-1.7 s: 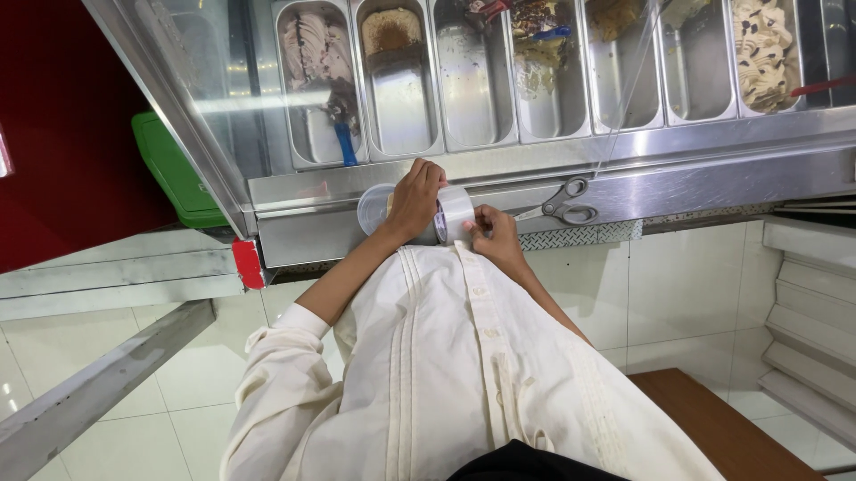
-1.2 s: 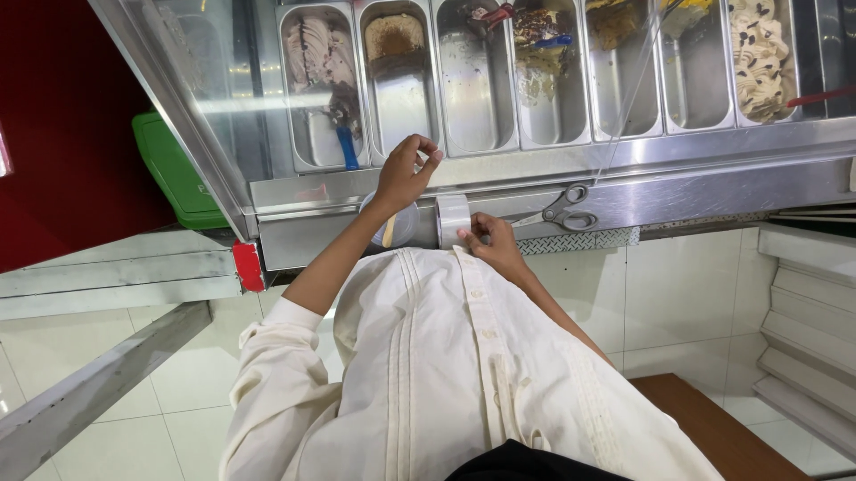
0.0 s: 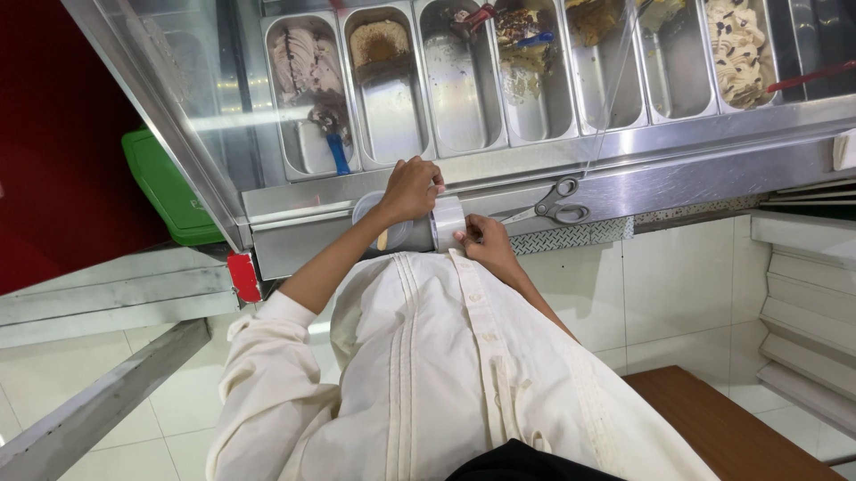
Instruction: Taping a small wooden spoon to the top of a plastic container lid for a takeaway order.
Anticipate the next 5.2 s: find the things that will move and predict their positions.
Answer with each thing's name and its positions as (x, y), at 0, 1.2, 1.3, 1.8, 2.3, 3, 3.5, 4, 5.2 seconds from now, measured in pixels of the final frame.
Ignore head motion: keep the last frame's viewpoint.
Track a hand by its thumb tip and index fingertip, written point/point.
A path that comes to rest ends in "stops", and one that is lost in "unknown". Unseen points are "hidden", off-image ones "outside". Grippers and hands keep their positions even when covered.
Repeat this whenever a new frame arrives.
grey-handled scissors: (548, 207) (547, 213) (545, 213) (559, 191) (496, 178) (469, 169) (469, 168) (471, 167) (530, 215)
strip of clear tape: hidden hidden hidden hidden hidden hidden hidden (441, 165) (401, 170)
left hand: (436, 191)/(435, 194) (446, 159)/(428, 168) (446, 144)/(429, 170) (445, 137)/(432, 170) (446, 139)/(431, 172) (447, 149)/(428, 170) (447, 152)/(428, 170) (434, 167)/(430, 164) (373, 161)/(390, 165)
right hand: (457, 235)/(463, 232) (579, 225)/(559, 199) (584, 228)/(557, 204) (578, 205)/(574, 178) (506, 202)/(496, 169) (484, 192)/(469, 163) (482, 188)/(468, 164) (483, 191)/(471, 163) (549, 231)/(541, 202)

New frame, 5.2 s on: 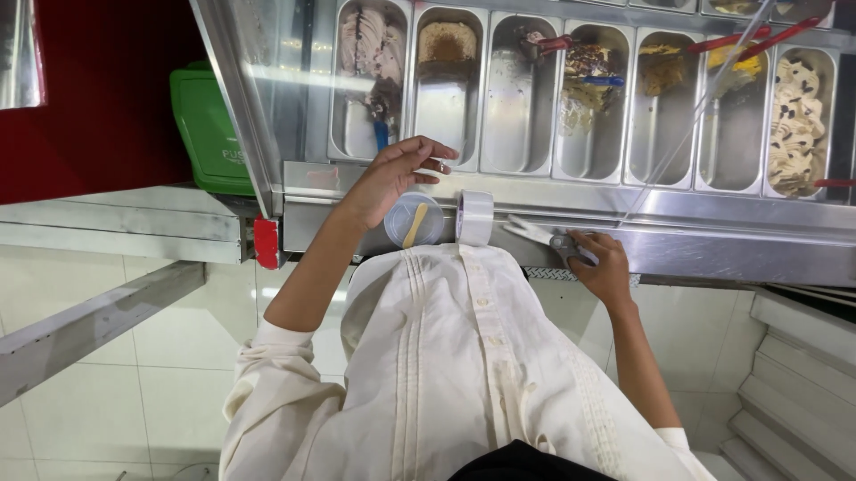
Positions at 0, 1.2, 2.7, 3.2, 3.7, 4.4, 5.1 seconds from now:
round clear plastic lid: (415, 222) (425, 222) (478, 228) (489, 229) (491, 230) (492, 233) (481, 241)
small wooden spoon: (416, 224) (429, 221) (473, 232) (487, 238) (487, 237) (489, 240) (474, 243)
strip of clear tape: (451, 164) (553, 172) (563, 144) (576, 184) (540, 197) (526, 203) (500, 221)
left hand: (426, 149)/(441, 156) (431, 235)/(403, 194) (458, 219)/(456, 204) (476, 220)/(469, 214) (473, 218)/(467, 213) (475, 222)/(466, 219) (471, 228)/(461, 229)
right hand: (572, 261)/(570, 231) (545, 186)/(560, 162) (497, 250)/(588, 161) (568, 281)/(571, 268) (512, 242)/(524, 231) (503, 230)/(520, 218) (498, 225)/(524, 219)

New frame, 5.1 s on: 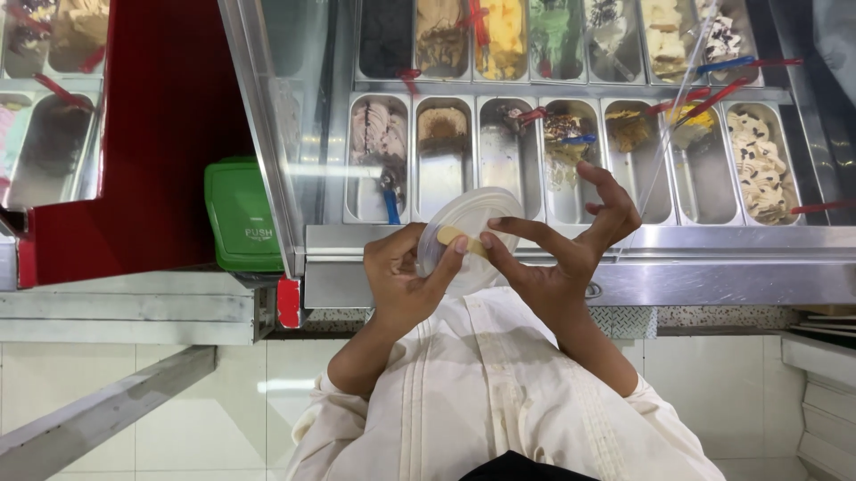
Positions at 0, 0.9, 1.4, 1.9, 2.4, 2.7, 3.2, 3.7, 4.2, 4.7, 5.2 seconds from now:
round clear plastic lid: (469, 239) (455, 237) (440, 204) (395, 189) (388, 156) (399, 139) (395, 160) (381, 160) (386, 169) stops
small wooden spoon: (464, 243) (459, 244) (432, 216) (395, 201) (387, 166) (398, 148) (386, 162) (381, 167) (388, 175) stops
left hand: (461, 239)/(454, 243) (442, 245)/(437, 239) (412, 235)/(398, 202) (353, 213)/(354, 199) (343, 177)/(341, 158) (365, 164)/(354, 145) (366, 181)/(358, 152) (345, 182)/(334, 130) (352, 198)/(333, 123) (360, 198)/(333, 120) (361, 198)/(323, 110)
right hand: (484, 233)/(504, 226) (494, 310)/(486, 236) (426, 247)/(456, 240) (359, 254)/(388, 221) (365, 186)/(389, 162) (381, 166)/(398, 140) (382, 160)/(427, 52) (379, 183)/(389, 100) (381, 194)/(383, 114) (378, 188)/(385, 126) (379, 186)/(386, 124)

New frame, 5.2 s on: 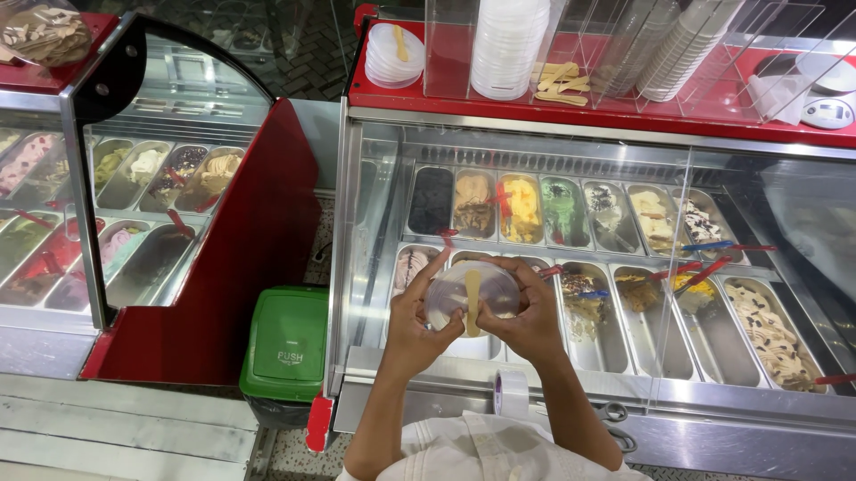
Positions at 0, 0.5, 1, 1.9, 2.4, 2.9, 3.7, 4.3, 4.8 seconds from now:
round clear plastic lid: (472, 298) (474, 299) (476, 289) (389, 141) (393, 60) (393, 63) (410, 51) stops
small wooden spoon: (472, 302) (476, 303) (478, 293) (391, 138) (399, 56) (395, 56) (413, 47) stops
left hand: (463, 314)/(447, 250) (465, 314)/(458, 259) (466, 298)/(457, 260) (383, 157)/(354, 120) (380, 46)/(369, 27) (390, 36)/(377, 40) (515, 29)/(512, 29) (503, 17)/(505, 24) (510, 26)/(511, 37)
right hand: (475, 307)/(485, 263) (477, 317)/(489, 262) (484, 300)/(496, 251) (574, 279)/(579, 252) (607, 302)/(618, 287) (616, 312)/(628, 299) (636, 331)/(646, 321) (633, 338)/(642, 328) (625, 339)/(633, 328)

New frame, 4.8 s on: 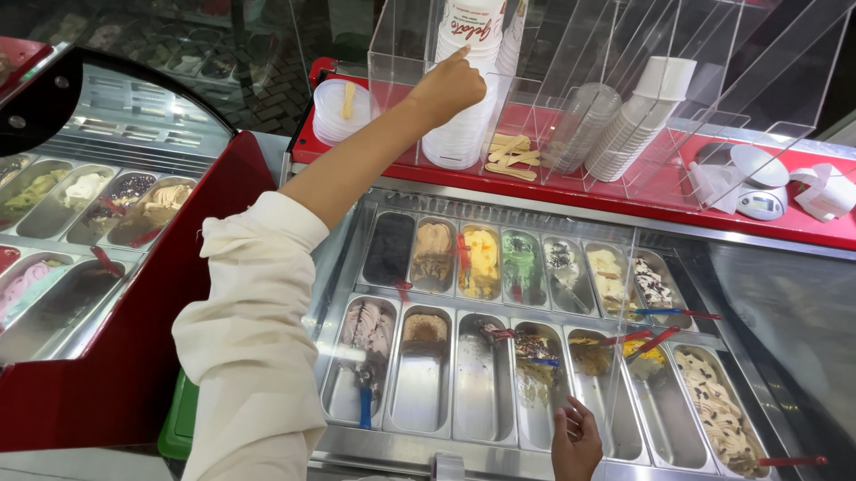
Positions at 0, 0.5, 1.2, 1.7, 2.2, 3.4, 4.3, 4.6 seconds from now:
round clear plastic lid: hidden hidden (324, 422) (345, 412) (331, 422) (401, 447) (387, 471) (379, 458)
small wooden spoon: hidden hidden hidden hidden (508, 172) (409, 426) (384, 469) (379, 457)
right hand: (559, 411)/(569, 399) (527, 333)/(538, 313) (535, 179)/(532, 167) (514, 197)/(516, 159) (529, 180)/(524, 166) (417, 433)/(416, 418) (395, 473)/(401, 432) (395, 456)/(407, 430)

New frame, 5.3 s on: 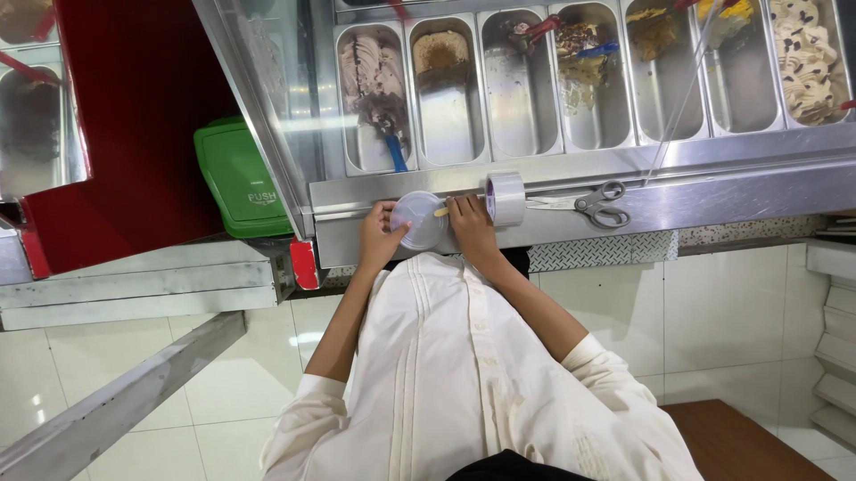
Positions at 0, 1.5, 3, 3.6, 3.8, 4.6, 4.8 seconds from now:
grey-handled scissors: (588, 204) (588, 204) (588, 204) (588, 204) (588, 204) (577, 204) (569, 208)
round clear plastic lid: (419, 220) (444, 221) stops
left hand: (410, 224)/(400, 207) (425, 219)/(418, 204) (393, 234)/(388, 224) (392, 243)/(382, 215) (387, 228)/(366, 201) (499, 168)/(489, 171) (497, 173)/(491, 170)
right hand: (460, 218)/(451, 193) (445, 223)/(456, 195) (444, 223)/(460, 192) (447, 211)/(453, 194) (466, 206)/(468, 193) (620, 211)/(615, 186) (610, 215)/(613, 199)

